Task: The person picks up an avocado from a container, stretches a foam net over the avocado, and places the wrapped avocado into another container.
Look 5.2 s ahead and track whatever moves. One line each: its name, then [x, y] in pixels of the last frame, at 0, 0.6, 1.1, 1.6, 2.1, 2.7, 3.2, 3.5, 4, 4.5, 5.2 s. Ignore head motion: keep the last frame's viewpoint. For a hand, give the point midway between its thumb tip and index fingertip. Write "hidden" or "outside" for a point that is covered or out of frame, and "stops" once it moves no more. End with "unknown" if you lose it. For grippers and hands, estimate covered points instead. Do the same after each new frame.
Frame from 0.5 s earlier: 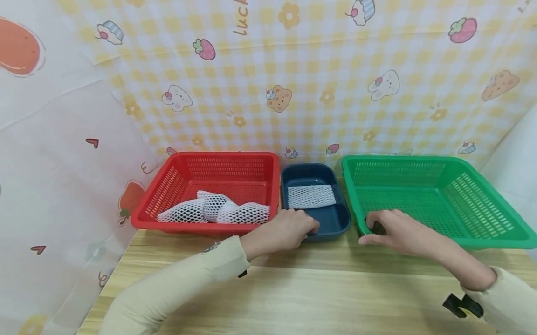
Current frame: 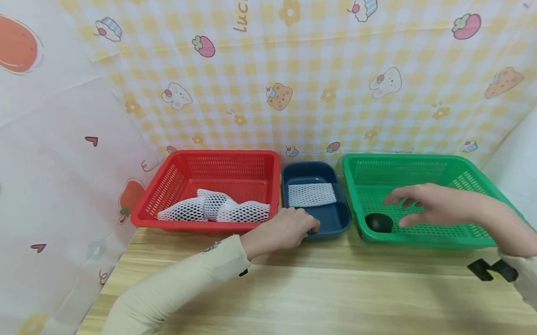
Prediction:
dark avocado: [379, 222] [379, 222] [379, 222] [379, 222] [380, 224] [381, 220] [384, 203] [380, 202] [364, 213] [343, 237] [327, 264]
right hand: [389, 218] [391, 213] [379, 212] [372, 217] [375, 230] [375, 221] [378, 206] [373, 207] [356, 217] [336, 240] [321, 265]

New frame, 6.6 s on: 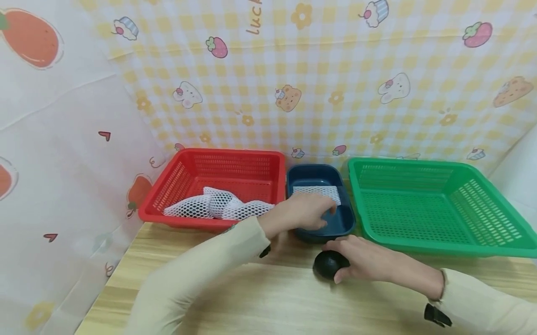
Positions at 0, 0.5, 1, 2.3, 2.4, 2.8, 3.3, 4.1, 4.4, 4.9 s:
dark avocado: [331, 265] [331, 265] [331, 265] [331, 264] [331, 264] [331, 264] [329, 265] [329, 259] [332, 253] [332, 256]
white foam net sleeve: [320, 192] [321, 202] [320, 199] [330, 189] [332, 189] [335, 189] [315, 206] [305, 212] [303, 211] [308, 204]
left hand: [328, 221] [337, 197] [331, 193] [322, 187] [325, 187] [327, 189] [307, 203] [295, 214] [292, 211] [299, 205]
right hand: [325, 268] [325, 267] [325, 267] [324, 268] [324, 268] [324, 268] [321, 267] [324, 261] [327, 250] [332, 220]

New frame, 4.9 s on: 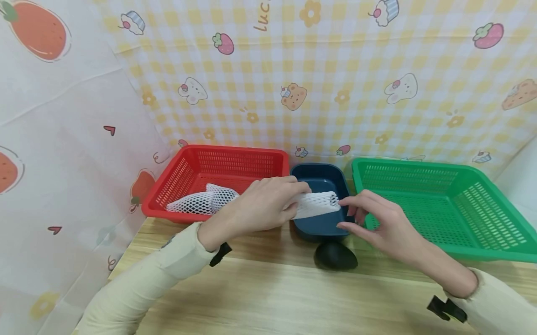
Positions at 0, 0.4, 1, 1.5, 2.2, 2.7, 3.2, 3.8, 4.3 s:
white foam net sleeve: [314, 204] [317, 209] [323, 205] [306, 193] [296, 208] [310, 200] [311, 200] [310, 208] [309, 206]
left hand: [303, 204] [312, 204] [296, 205] [282, 183] [273, 173] [281, 184] [283, 187] [286, 195] [286, 195]
right hand: [337, 220] [340, 227] [350, 204] [327, 203] [322, 248] [339, 217] [333, 257] [331, 263] [331, 265]

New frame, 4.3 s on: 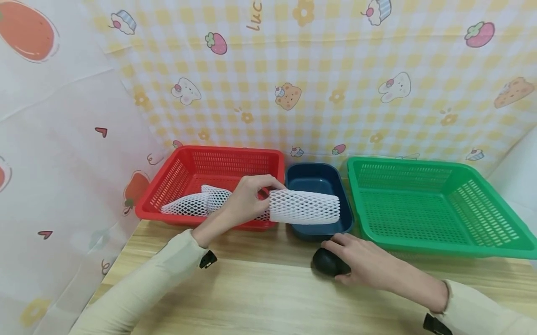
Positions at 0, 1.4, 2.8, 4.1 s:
dark avocado: [329, 262] [364, 217] [350, 211] [342, 217]
white foam net sleeve: [305, 207] [302, 208] [310, 209] [319, 215]
left hand: [281, 196] [278, 197] [289, 201] [326, 216]
right hand: [327, 265] [360, 220] [336, 212] [336, 213]

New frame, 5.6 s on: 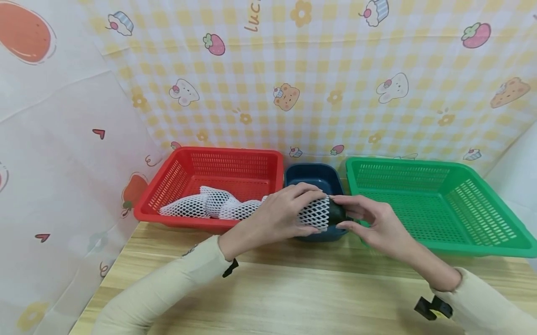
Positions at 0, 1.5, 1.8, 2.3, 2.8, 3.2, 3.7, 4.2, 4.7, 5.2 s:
dark avocado: [330, 213] [315, 217] [311, 219] [306, 222] [306, 220] [310, 220] [313, 214] [302, 217] [286, 211] [264, 188]
white foam net sleeve: [312, 213] [314, 217] [311, 219] [310, 222] [310, 220] [314, 219] [316, 214] [307, 216] [292, 211] [270, 188]
left hand: [321, 216] [328, 219] [325, 220] [318, 225] [310, 222] [314, 220] [315, 217] [306, 220] [290, 214] [268, 192]
right hand: [336, 216] [326, 215] [322, 217] [322, 217] [334, 209] [325, 206] [318, 211] [313, 218] [337, 217] [369, 244]

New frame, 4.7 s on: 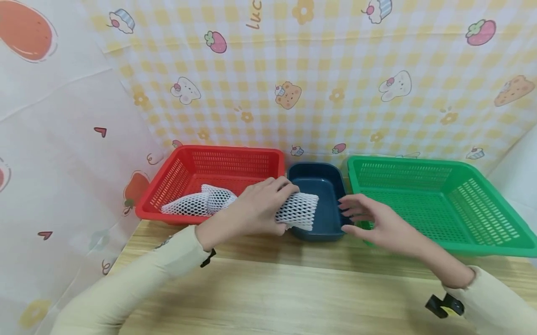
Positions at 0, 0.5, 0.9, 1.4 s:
dark avocado: [288, 210] [265, 187] [237, 174] hidden
white foam net sleeve: [294, 210] [272, 187] [243, 174] hidden
left hand: [291, 213] [269, 191] [242, 177] unknown
right hand: [339, 216] [371, 243] [378, 246] unknown

